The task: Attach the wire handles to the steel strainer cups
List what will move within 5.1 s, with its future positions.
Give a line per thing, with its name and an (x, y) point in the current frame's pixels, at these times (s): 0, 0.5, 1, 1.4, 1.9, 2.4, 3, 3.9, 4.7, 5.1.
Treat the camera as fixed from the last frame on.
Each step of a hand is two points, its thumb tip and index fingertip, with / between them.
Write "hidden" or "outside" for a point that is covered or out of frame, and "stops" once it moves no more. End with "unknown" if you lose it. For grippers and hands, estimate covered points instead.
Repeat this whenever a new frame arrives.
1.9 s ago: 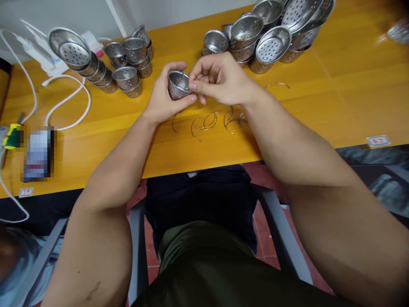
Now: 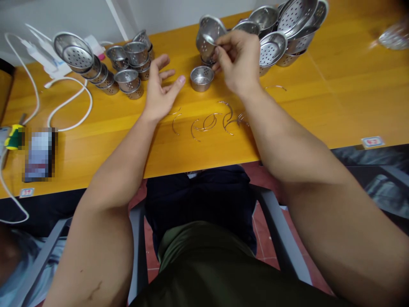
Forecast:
perforated steel strainer cup: (201, 78) (203, 78) (191, 90) (187, 92) (186, 86) (185, 77) (183, 79) (180, 75) (182, 75) (180, 79)
curved wire handle: (214, 43) (215, 46) (217, 51) hidden hidden hidden hidden hidden hidden hidden
curved wire handle: (228, 107) (228, 107) (228, 107) (228, 107) (224, 109) (215, 91) (210, 81) (211, 61) (206, 56) (203, 56)
left hand: (180, 81)/(167, 56) (197, 113)/(201, 80) (190, 104)/(190, 93) (188, 105)/(180, 100) (189, 97)/(181, 86) (195, 95)/(184, 63) (194, 90)/(186, 75) (194, 94)/(194, 71) (198, 98)/(202, 71) (199, 90)/(183, 66)

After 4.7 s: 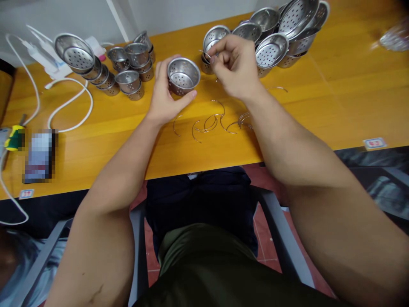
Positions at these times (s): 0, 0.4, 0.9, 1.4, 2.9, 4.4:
perforated steel strainer cup: (183, 76) (181, 80) (184, 75) (181, 81) (189, 88) (183, 88)
curved wire handle: (208, 58) (206, 58) (206, 57) (205, 58) (197, 74) (190, 93)
left hand: (200, 99)/(204, 72) (201, 91)/(184, 67) (197, 93)/(184, 60) (196, 92)/(180, 66) (202, 109)/(190, 75) (196, 106)/(187, 78)
right hand: (204, 61)/(204, 60) (201, 65)/(204, 63) (201, 63)/(205, 63) (200, 62)/(204, 64) (196, 82)/(192, 76) (190, 103)/(194, 96)

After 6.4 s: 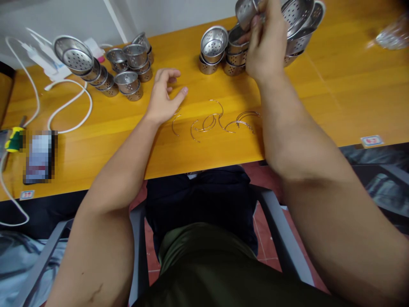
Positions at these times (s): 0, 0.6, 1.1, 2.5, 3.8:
perforated steel strainer cup: (247, 11) (244, 18) (246, 25) stops
perforated steel strainer cup: (127, 83) (127, 83) (127, 83) hidden (181, 76)
curved wire handle: hidden hidden hidden (191, 80) (199, 84)
left hand: (189, 89)/(184, 76) (193, 91)/(185, 80) (183, 109)/(179, 103) (152, 76)/(146, 57) (183, 79)/(177, 84)
right hand: (250, 21)/(249, 24) (257, 29)/(246, 26) (260, 16)/(247, 15) (186, 82)/(194, 84) (188, 78)/(195, 78)

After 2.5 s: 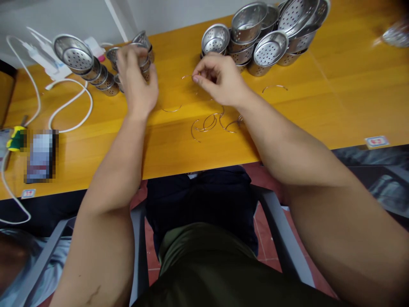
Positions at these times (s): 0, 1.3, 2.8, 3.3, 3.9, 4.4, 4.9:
perforated steel strainer cup: hidden (181, 74) (189, 84) (191, 79) stops
curved wire handle: (192, 78) (200, 83) (206, 59) (202, 56) stops
left hand: (153, 74)/(146, 55) (184, 78)/(177, 83) (201, 102)/(190, 74) (202, 98)/(190, 70) (187, 108)/(185, 67) (188, 106)/(182, 67) (191, 105)/(183, 68)
right hand: (187, 80)/(195, 83) (188, 77)/(196, 76) (200, 51)/(208, 56) (193, 59)/(204, 62) (193, 63)/(204, 62) (192, 67)/(203, 62) (192, 62)/(203, 62)

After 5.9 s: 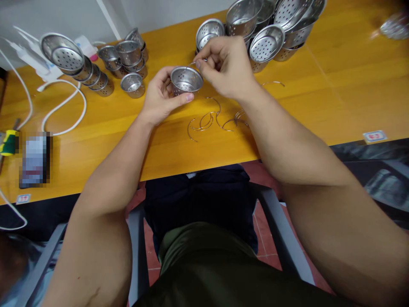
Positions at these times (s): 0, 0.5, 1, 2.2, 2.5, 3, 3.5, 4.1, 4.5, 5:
perforated steel strainer cup: (186, 82) (187, 84) (185, 87) (181, 89) (180, 88) (179, 88) (179, 87) (174, 81) (171, 81) (171, 79)
curved wire handle: (194, 64) (192, 66) (192, 72) (189, 82) (186, 88) (184, 89) (183, 90) (181, 81) (177, 88) (177, 84)
left hand: (189, 107)/(181, 76) (192, 106)/(184, 76) (199, 105)/(186, 71) (189, 96)/(183, 85) (190, 104)/(187, 87) (192, 106)/(185, 79) (195, 102)/(184, 82) (189, 95)/(173, 72) (186, 95)/(176, 72) (192, 92)/(180, 71)
right hand: (189, 67)/(197, 72) (183, 70)/(196, 71) (183, 70)/(189, 72) (183, 85)/(185, 83) (187, 90)/(193, 85) (187, 90)/(194, 85) (184, 98)/(193, 86) (183, 84)/(187, 67) (184, 97)/(182, 91) (185, 95)/(181, 90)

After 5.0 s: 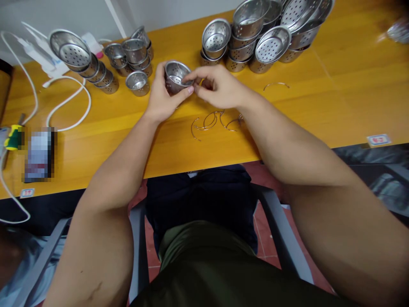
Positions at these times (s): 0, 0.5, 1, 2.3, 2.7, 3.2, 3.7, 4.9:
perforated steel strainer cup: (177, 77) (183, 68) (193, 74) (193, 60) stops
perforated steel strainer cup: (137, 83) (137, 83) (137, 83) hidden (140, 79) (169, 56) hidden (174, 65)
curved wire handle: (182, 83) (188, 79) (197, 80) hidden hidden hidden hidden hidden
curved wire handle: (208, 116) (208, 116) (208, 116) (208, 116) (208, 116) (208, 116) (208, 116) (201, 86)
left hand: (197, 91)/(185, 70) (191, 89)/(178, 63) (184, 84)/(173, 67) (161, 77)/(143, 52) (161, 88)/(141, 79) (181, 87)/(162, 75) unknown
right hand: (190, 94)/(185, 89) (190, 85)/(192, 81) (201, 82)/(196, 80) (195, 83)/(191, 84) (197, 86)/(196, 88) (194, 86)/(195, 88) (213, 91)/(206, 94) (207, 95)/(213, 94)

